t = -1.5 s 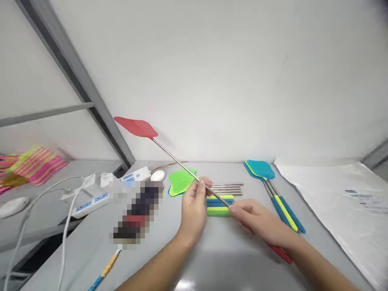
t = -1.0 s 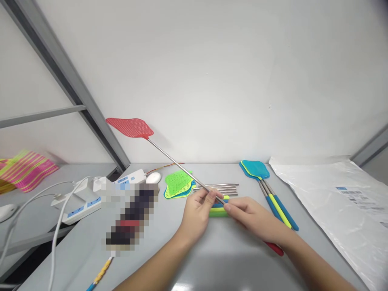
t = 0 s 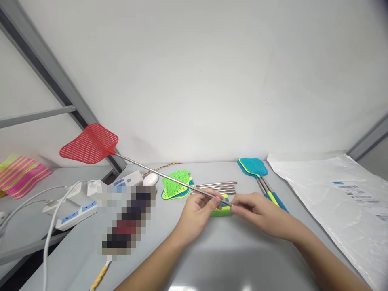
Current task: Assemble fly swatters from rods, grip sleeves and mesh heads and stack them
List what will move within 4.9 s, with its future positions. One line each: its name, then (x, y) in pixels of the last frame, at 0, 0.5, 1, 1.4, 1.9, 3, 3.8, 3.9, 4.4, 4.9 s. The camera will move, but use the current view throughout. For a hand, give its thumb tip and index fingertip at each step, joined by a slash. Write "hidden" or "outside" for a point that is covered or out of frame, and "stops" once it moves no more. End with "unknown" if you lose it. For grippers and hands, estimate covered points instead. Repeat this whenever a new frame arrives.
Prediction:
red fly swatter: (169, 178) (157, 166) (149, 162) (152, 162) (148, 163) (151, 176) (145, 173) (145, 177) (141, 183) (157, 194)
left hand: (219, 198)/(221, 198) (191, 179)/(198, 181) (173, 170)/(181, 172) (166, 165)/(172, 166) (162, 166)/(172, 165) (183, 173)/(191, 175) (206, 173)/(200, 192) (199, 174)/(195, 193) (199, 180)/(197, 202) (216, 187)/(212, 207)
right hand: (230, 208)/(235, 218) (237, 202)/(245, 214) (245, 199)/(257, 211) (259, 194)/(270, 206) (259, 192)/(269, 200) (263, 176)/(274, 187) (250, 180)/(260, 191) (251, 180)/(262, 191) (249, 180)/(260, 195) (245, 182)/(258, 195)

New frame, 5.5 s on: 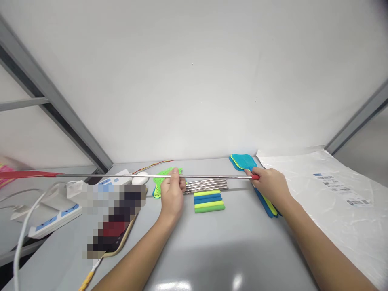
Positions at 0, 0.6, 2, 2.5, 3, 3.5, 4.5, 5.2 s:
red fly swatter: (144, 176) (153, 184) (167, 184) (188, 172) (198, 183) (216, 170) (228, 182) (202, 182)
left hand: (177, 169)/(176, 186) (198, 176)/(194, 196) (197, 177)/(194, 198) (159, 164)/(163, 179) (184, 178)/(203, 179) (163, 166)/(168, 161) (201, 181)/(203, 178) (193, 173)/(200, 173)
right hand: (249, 172)/(259, 182) (244, 173)/(254, 187) (245, 171)/(253, 185) (256, 169)/(267, 179) (238, 177)/(247, 188) (253, 172)/(262, 181) (235, 179)/(243, 189) (219, 197)/(224, 206)

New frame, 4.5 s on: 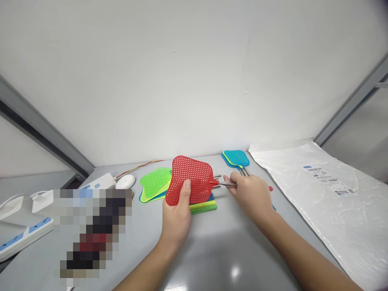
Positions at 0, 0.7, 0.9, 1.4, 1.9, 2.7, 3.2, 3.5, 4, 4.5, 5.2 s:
red fly swatter: (217, 184) (177, 188) (173, 190) (204, 173) (252, 169) (250, 173) (252, 173) (252, 173) (241, 178) stops
green mesh swatter head: (155, 181) (155, 181) (155, 181) (155, 181) (155, 181) (155, 181) (155, 181) (155, 181) (155, 178) (149, 180) (152, 164)
left hand: (188, 184)/(191, 180) (180, 175)/(188, 174) (183, 177)/(191, 174) (166, 175)/(182, 168) (196, 193)/(209, 190) (214, 213)/(222, 214) (212, 210)/(220, 212) (206, 202)/(212, 202) (170, 186)/(168, 174) (163, 187)/(165, 182) (147, 174)/(156, 161)
right hand: (227, 178)/(235, 188) (210, 199)/(216, 207) (210, 198)/(207, 205) (222, 182)/(221, 180) (263, 174)/(254, 169) (255, 177)/(247, 169) (250, 177)/(250, 167) (249, 177)/(250, 165) (212, 198)/(208, 189) (196, 222)/(192, 213) (222, 177)/(217, 172)

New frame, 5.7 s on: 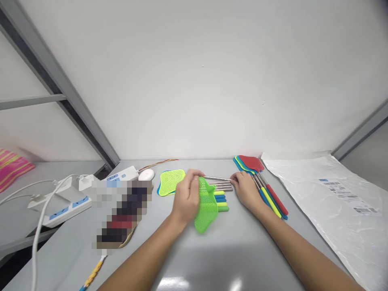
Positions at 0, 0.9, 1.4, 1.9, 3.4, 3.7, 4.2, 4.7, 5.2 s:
green mesh swatter head: (205, 206) (227, 224) (236, 235) (235, 242) (178, 233) stops
metal rod: (216, 179) (254, 182) (258, 187) (255, 189) (249, 193) (248, 195) (257, 200) (255, 228) (255, 223)
green grip sleeve: (222, 209) hidden hidden hidden (221, 212) (224, 218) (218, 189) (209, 184) (217, 189)
left hand: (197, 177)/(204, 178) (238, 209)/(221, 213) (241, 212)/(232, 224) (242, 220)/(229, 227) (218, 218)/(217, 214) (226, 223)/(219, 221) (221, 191)/(221, 183) (206, 177)/(206, 179) (218, 184)/(212, 181)
right hand: (232, 180)/(231, 181) (271, 163)/(267, 167) (272, 162)/(266, 166) (268, 163)/(263, 167) (261, 166)/(255, 171) (260, 166)/(254, 171) (251, 167)/(248, 174) (225, 208)/(223, 218) (230, 206)/(226, 215)

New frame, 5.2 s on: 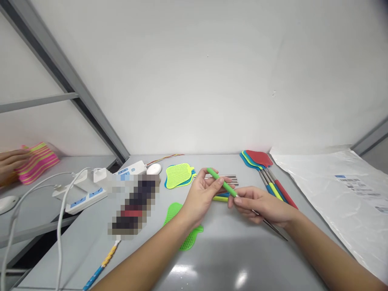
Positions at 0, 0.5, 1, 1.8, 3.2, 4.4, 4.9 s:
metal rod: (261, 217) (263, 213) (266, 212) (240, 189) (249, 186) (261, 189) (259, 191)
green grip sleeve: (222, 183) (223, 185) (226, 187) (214, 183) (240, 205) (251, 200) (249, 202)
left hand: (223, 178)/(217, 175) (231, 187)/(226, 184) (225, 191)/(227, 182) (208, 183)/(209, 186) (242, 206)/(245, 214) (244, 217)/(243, 204) (244, 214)/(242, 206)
right hand: (235, 200)/(231, 209) (236, 202)/(229, 201) (238, 204)/(233, 209) (253, 194)/(250, 196) (252, 171)/(246, 180) (256, 183)/(255, 191) (257, 186)/(253, 193)

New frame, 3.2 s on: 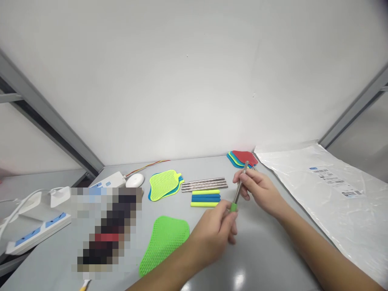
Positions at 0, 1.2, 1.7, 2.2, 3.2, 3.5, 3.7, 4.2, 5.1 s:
metal rod: (239, 188) (251, 191) (249, 193) (255, 197) (245, 182) (246, 181) (244, 183) (244, 181) (249, 175)
green grip sleeve: (232, 210) (243, 204) (241, 206) (244, 208) (239, 200) (241, 203) (242, 205) (239, 201) (243, 196)
left hand: (234, 211)/(238, 219) (237, 222)/(235, 207) (236, 219)/(234, 210) (240, 220)/(238, 210) (237, 218)/(224, 229) (242, 221)/(229, 235) (246, 227)/(229, 237) (239, 220)/(230, 238) (240, 216)/(237, 226)
right hand: (241, 174)/(236, 183) (246, 185)/(246, 193) (247, 188)/(244, 195) (256, 190)/(250, 199) (249, 166)/(244, 178) stops

